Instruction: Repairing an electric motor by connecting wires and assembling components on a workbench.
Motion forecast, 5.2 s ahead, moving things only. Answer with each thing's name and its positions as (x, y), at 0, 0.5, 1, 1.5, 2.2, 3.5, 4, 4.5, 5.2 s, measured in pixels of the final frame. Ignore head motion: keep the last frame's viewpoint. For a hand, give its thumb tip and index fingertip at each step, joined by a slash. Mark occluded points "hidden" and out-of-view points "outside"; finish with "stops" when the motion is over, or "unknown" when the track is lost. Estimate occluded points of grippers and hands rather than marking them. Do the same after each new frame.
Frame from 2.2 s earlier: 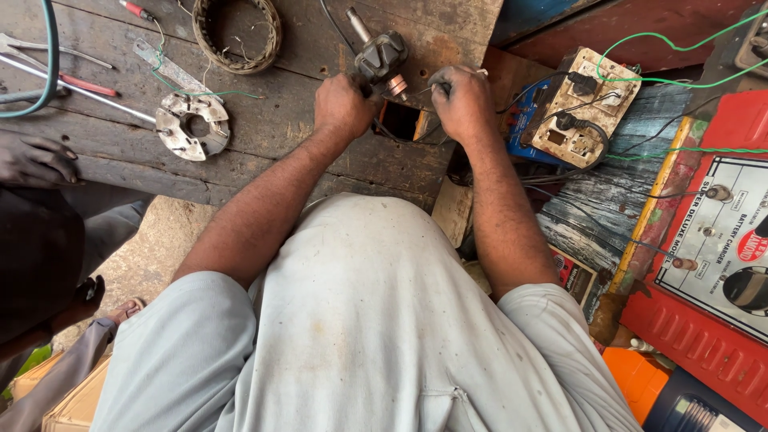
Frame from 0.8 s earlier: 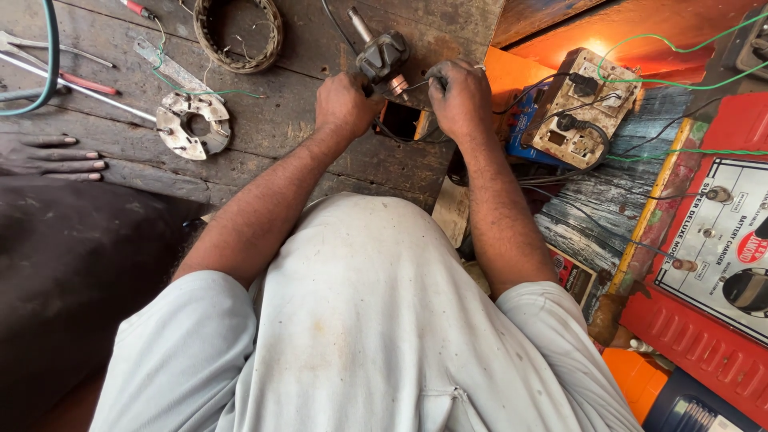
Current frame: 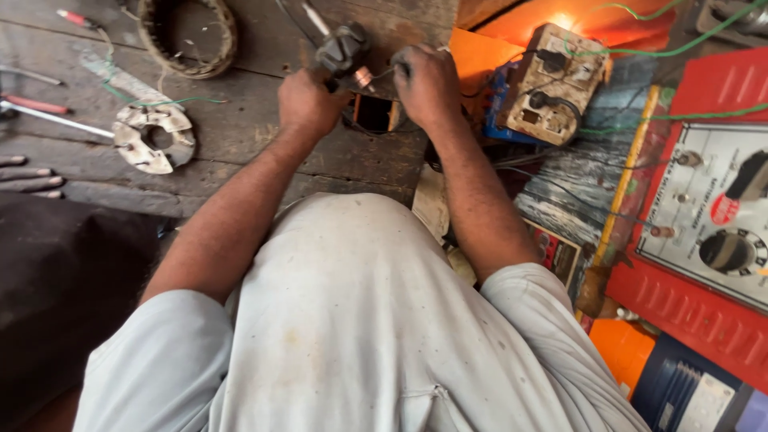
left hand: (346, 91)/(334, 83) (342, 91)/(333, 87) (342, 91)/(333, 86) (343, 92)/(334, 87) (343, 92)/(333, 89) (343, 89)/(335, 90) (346, 87)/(334, 85) (344, 87)/(335, 87) (370, 82)/(367, 86)
right hand: (399, 70)/(397, 63) (401, 73)/(400, 67) (399, 76)/(399, 71) (401, 76)/(399, 70) (399, 78)/(400, 70) (396, 69)/(396, 61) (400, 80)/(399, 73) (400, 78)/(399, 72) (424, 72)/(427, 57)

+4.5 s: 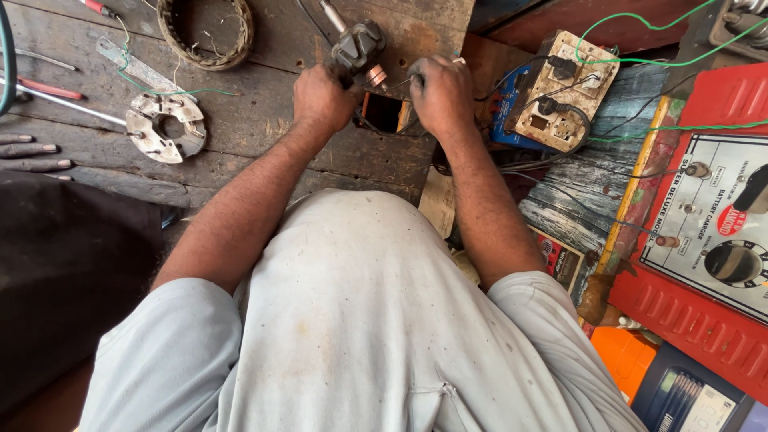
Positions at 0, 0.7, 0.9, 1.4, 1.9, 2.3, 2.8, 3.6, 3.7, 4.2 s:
black test leads with white plug: (410, 132) (414, 126) (407, 129) (416, 126) (501, 70) (515, 48) (466, 77) (539, 129) (545, 179) outside
left hand: (358, 88)/(349, 88) (386, 83)/(382, 87) (401, 90)/(395, 98) (418, 92)/(411, 103) (444, 83)/(434, 96) (430, 72)/(425, 78) (437, 76)/(431, 87) (400, 92)/(397, 96) (399, 104)/(396, 108) (407, 151)/(413, 145)
right hand: (414, 81)/(414, 75) (440, 76)/(444, 61) (421, 93)/(431, 84) (428, 112)/(457, 83) (596, 84)/(654, 56) (595, 84)/(642, 58) (597, 73)/(614, 71) outside outside outside

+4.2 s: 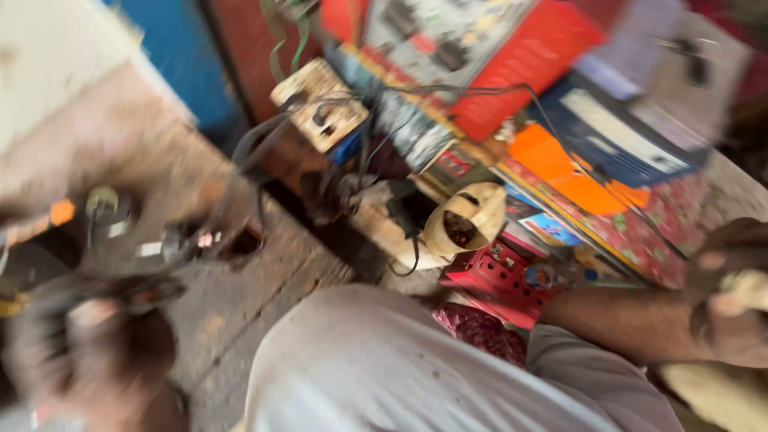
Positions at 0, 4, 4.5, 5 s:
left hand: (113, 325)/(123, 316) (261, 333)/(244, 323) (275, 342)/(258, 339) (277, 342)/(260, 339)
right hand: (724, 311)/(717, 301) (635, 16)/outside unknown

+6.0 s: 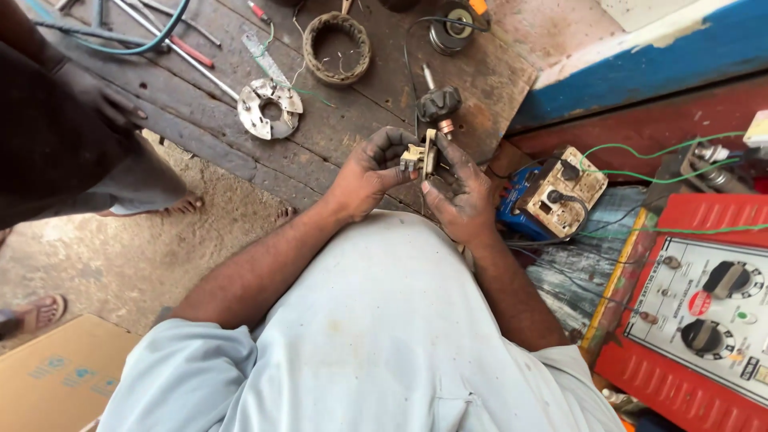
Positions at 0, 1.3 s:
beige regulator brush holder: (421, 156) (396, 150)
left hand: (415, 171)/(416, 145) (383, 155)/(399, 131)
right hand: (427, 184)/(442, 137) (381, 191)/(399, 126)

